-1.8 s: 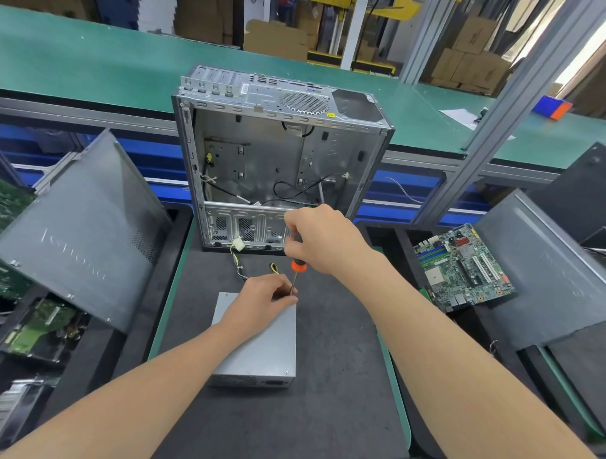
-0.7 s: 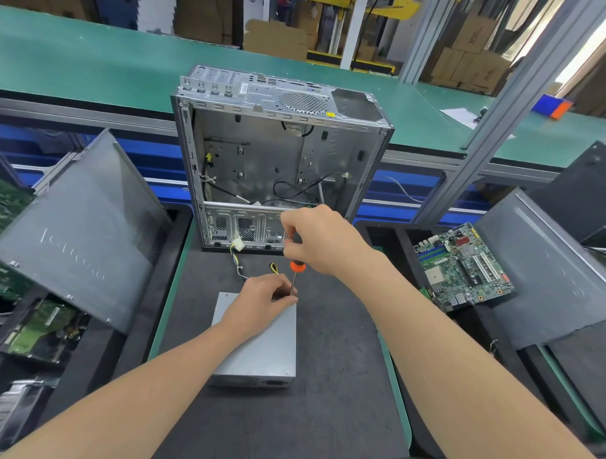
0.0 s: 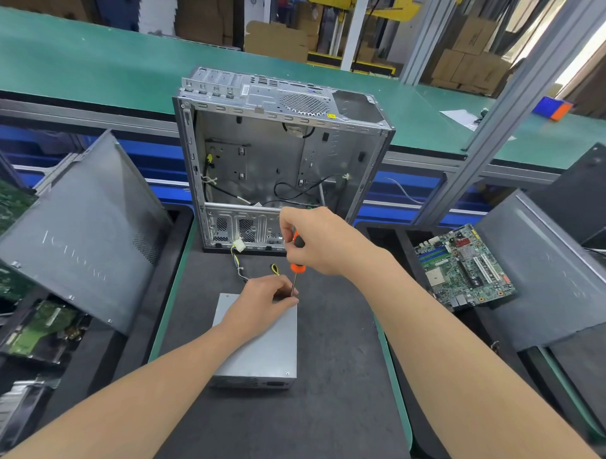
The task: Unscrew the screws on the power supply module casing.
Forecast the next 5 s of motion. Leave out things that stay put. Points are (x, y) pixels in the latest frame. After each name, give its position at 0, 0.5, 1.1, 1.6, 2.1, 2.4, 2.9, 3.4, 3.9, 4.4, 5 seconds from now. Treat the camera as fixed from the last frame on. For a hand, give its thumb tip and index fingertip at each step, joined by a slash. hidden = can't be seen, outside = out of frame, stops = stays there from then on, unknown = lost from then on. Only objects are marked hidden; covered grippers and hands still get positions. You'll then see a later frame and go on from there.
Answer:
right hand: (297, 247)/(291, 239) (295, 248)/(287, 242) (304, 258)/(292, 245) (313, 256)/(293, 250) (313, 242)/(288, 255) (311, 247)/(286, 256) (280, 224)/(314, 230) (298, 242)/(296, 236) (294, 259)/(286, 244) (280, 233)/(307, 234) (305, 262)/(293, 261)

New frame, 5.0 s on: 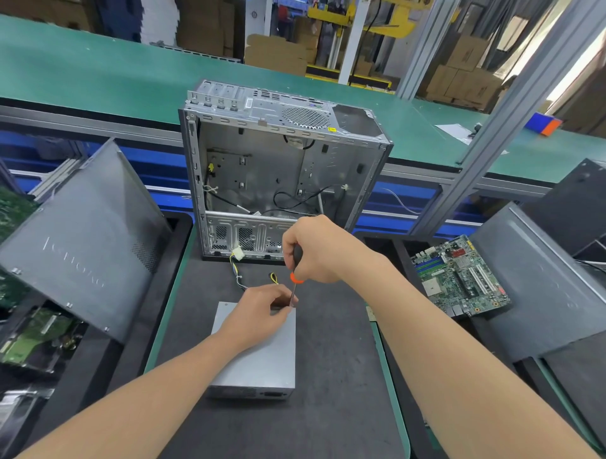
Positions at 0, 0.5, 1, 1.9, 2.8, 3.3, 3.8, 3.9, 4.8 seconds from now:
orange and black screwdriver: (296, 278) (298, 277) (295, 277) (300, 275) (296, 273) (298, 258) (293, 272) (293, 272) (298, 276)
left hand: (285, 306)/(292, 304) (275, 302)/(291, 305) (271, 303)/(293, 306) (289, 305)/(298, 289) (303, 280)/(303, 270) (301, 282)/(306, 273) (303, 282)/(299, 272) (298, 284)/(300, 272) (285, 311)/(287, 311)
right hand: (304, 272)/(293, 270) (287, 244)/(306, 244) (300, 265)/(291, 259) (299, 255)/(298, 249) (289, 244)/(304, 240) (302, 268)/(291, 265) (292, 249)/(293, 242) (296, 254)/(290, 248) (291, 260)/(300, 246)

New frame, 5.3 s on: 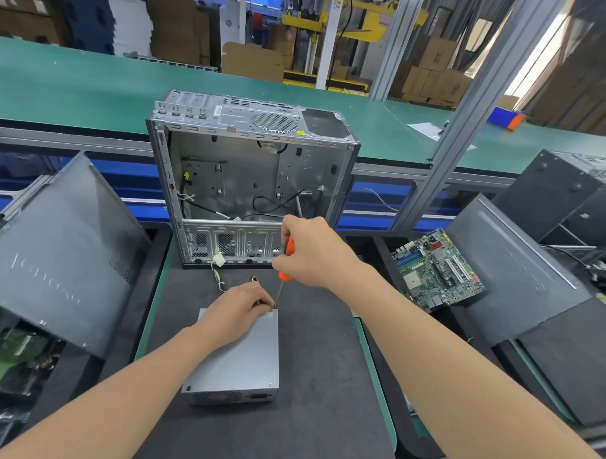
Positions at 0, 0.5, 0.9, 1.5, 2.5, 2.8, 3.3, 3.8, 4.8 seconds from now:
orange and black screwdriver: (285, 275) (281, 276) (279, 276) (283, 272) (315, 264) (263, 265) (242, 266) (215, 272) (211, 274)
left hand: (267, 305)/(269, 306) (244, 305)/(265, 309) (245, 303)/(265, 309) (257, 304)/(271, 306) (224, 269)/(226, 271) (186, 310)/(183, 309) (196, 306)/(195, 302) (192, 307)/(208, 306) (182, 316)/(206, 309)
right hand: (278, 258)/(288, 245) (273, 258)/(284, 245) (273, 259)/(283, 246) (276, 253)/(286, 242) (312, 245)/(321, 233) (264, 249)/(274, 239) (244, 251)/(253, 242) (218, 255)/(227, 246) (211, 254)/(221, 245)

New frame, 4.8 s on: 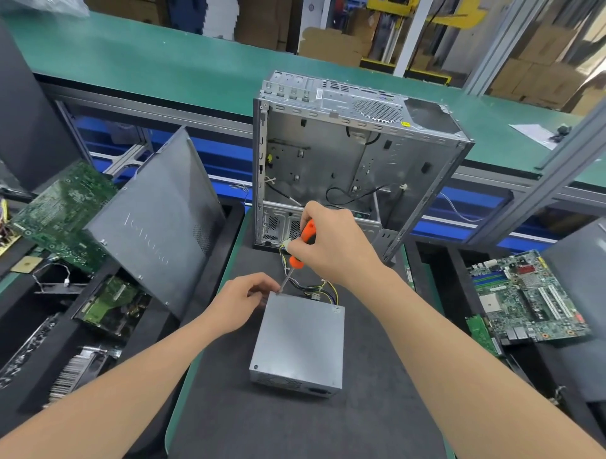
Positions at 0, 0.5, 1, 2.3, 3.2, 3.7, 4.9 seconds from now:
orange and black screwdriver: (295, 262) (296, 261) (286, 260) (286, 254) (286, 254) (284, 258) (282, 266)
left hand: (253, 295)/(277, 293) (253, 296)/(277, 294) (280, 293)/(286, 290) (286, 260)/(293, 252) (292, 261)/(299, 261) (296, 263)/(299, 265) (295, 268)/(298, 271)
right hand: (298, 242)/(308, 234) (295, 241)/(307, 234) (271, 225)/(294, 227) (295, 243)/(286, 240) (283, 238)/(288, 229) (276, 248)/(288, 232) (266, 235)/(294, 242)

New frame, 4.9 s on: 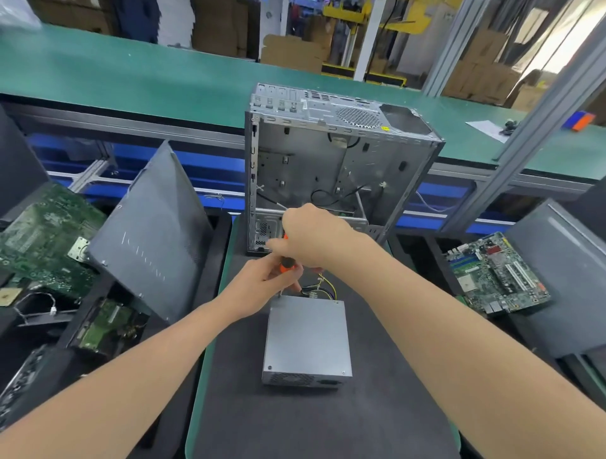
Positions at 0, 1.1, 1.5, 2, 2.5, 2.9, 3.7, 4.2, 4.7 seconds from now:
left hand: (299, 268)/(301, 270) (296, 263)/(301, 263) (292, 263)/(303, 265) (280, 279)/(291, 292) (277, 284)/(289, 295) (281, 282)/(293, 293) (279, 285)/(291, 293) stops
right hand: (270, 239)/(298, 244) (279, 237)/(298, 233) (303, 256)/(293, 245) (285, 229)/(298, 229) (303, 245)/(284, 251) (281, 230)/(302, 232) (269, 227)/(303, 230) (303, 245)/(285, 260) (280, 234)/(293, 233)

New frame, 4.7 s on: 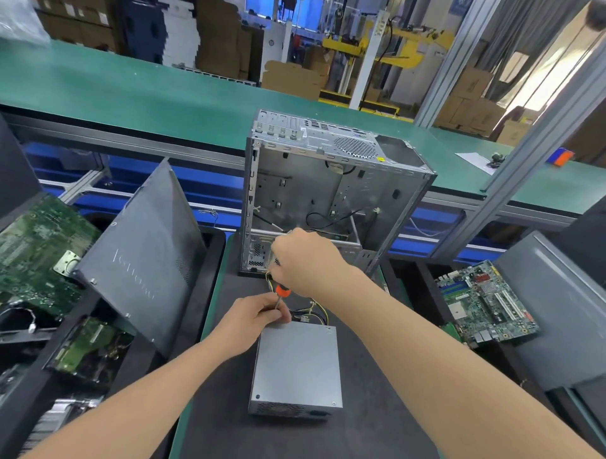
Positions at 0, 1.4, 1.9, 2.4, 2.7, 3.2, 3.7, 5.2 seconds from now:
orange and black screwdriver: (282, 291) (288, 286) (284, 290) (280, 290) (280, 289) (284, 288) (275, 277) (282, 282)
left hand: (271, 313)/(286, 320) (264, 317)/(271, 320) (246, 315)/(269, 319) (272, 321)/(278, 321) (273, 322)/(275, 324) (274, 322)/(277, 320) (275, 316)/(275, 321) (266, 310)/(275, 308)
right hand: (274, 258)/(288, 258) (292, 278)/(283, 269) (288, 282)/(279, 272) (260, 265)/(282, 261) (292, 274)/(271, 278) (278, 254)/(293, 257) (270, 285)/(269, 271) (275, 264)/(283, 253)

